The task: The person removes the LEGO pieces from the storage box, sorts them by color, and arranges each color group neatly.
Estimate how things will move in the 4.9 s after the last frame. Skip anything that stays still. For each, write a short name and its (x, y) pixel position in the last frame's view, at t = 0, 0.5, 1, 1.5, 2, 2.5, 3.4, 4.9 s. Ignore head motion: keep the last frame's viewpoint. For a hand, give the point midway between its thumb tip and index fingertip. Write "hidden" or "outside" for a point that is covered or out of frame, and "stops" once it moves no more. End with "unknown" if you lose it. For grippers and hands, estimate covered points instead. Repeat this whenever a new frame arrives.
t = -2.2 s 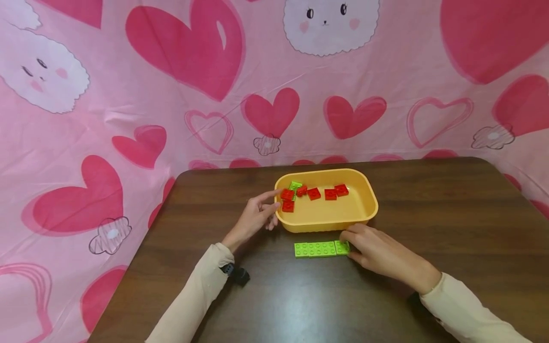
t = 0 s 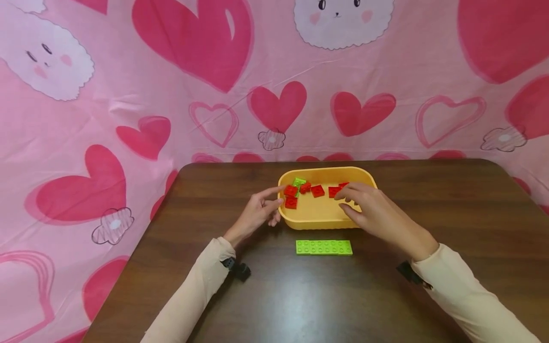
green square LEGO piece: (299, 182) (299, 182) (299, 182) (299, 182) (296, 184) (297, 190) (304, 185) (334, 205)
right hand: (339, 209) (328, 190) (317, 182) (304, 180) (296, 186) (297, 195) (306, 188) (337, 212)

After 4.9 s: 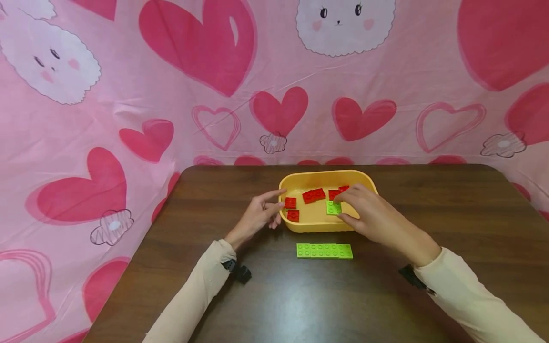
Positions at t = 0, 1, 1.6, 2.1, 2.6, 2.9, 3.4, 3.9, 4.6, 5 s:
green square LEGO piece: (334, 208) (364, 248) (358, 250) stops
right hand: (337, 214) (369, 255) (364, 257) (363, 255) (355, 239) (340, 228) (313, 210) (296, 200) (292, 199) (292, 203)

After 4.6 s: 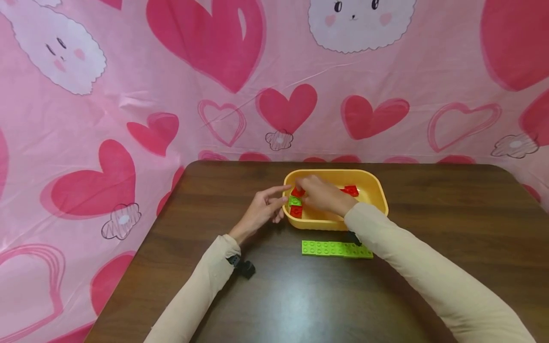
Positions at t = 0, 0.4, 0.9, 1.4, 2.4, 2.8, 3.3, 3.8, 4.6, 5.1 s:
green square LEGO piece: (295, 201) (295, 201) (298, 203) (304, 205) (320, 200) (327, 201) (338, 205) (351, 209) (383, 237) (385, 249)
right hand: (298, 197) (298, 201) (299, 199) (304, 211) (319, 206) (330, 208) (341, 213) (354, 218) (389, 247) (391, 256)

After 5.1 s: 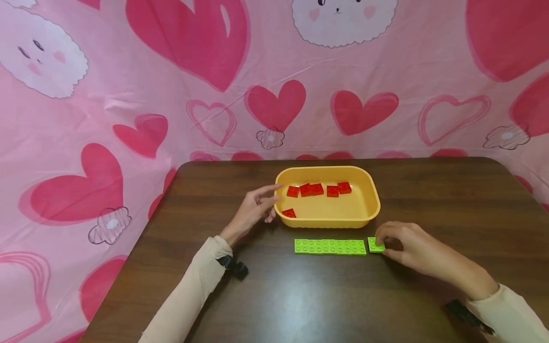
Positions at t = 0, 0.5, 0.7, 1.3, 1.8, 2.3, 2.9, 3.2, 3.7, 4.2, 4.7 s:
right hand: (382, 252) (376, 254) (375, 254) (382, 245) (390, 226) (385, 205) (368, 186) (355, 184) (344, 189) stops

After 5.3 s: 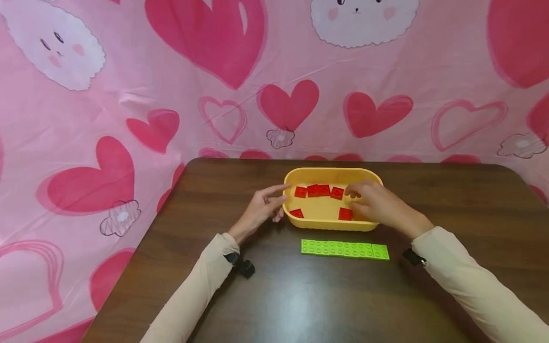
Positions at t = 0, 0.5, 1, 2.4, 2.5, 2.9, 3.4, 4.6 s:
red square LEGO piece: (346, 213) (346, 213) (348, 213) (346, 210) (346, 208) (339, 201) (331, 205) (310, 249)
right hand: (347, 204) (347, 218) (349, 218) (346, 214) (346, 212) (342, 208) (332, 215) (311, 259)

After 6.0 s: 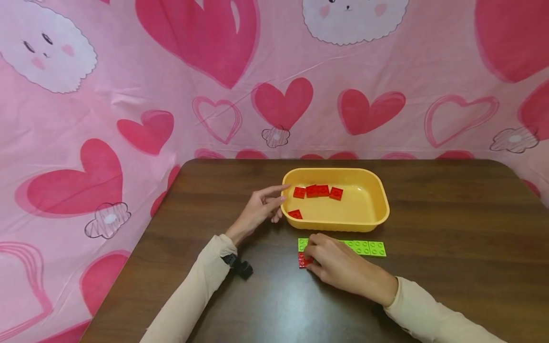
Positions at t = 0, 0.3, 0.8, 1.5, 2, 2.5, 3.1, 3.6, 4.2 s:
right hand: (306, 268) (306, 267) (314, 242) (345, 200) (341, 195) (336, 199) (343, 196) (342, 204) (341, 203)

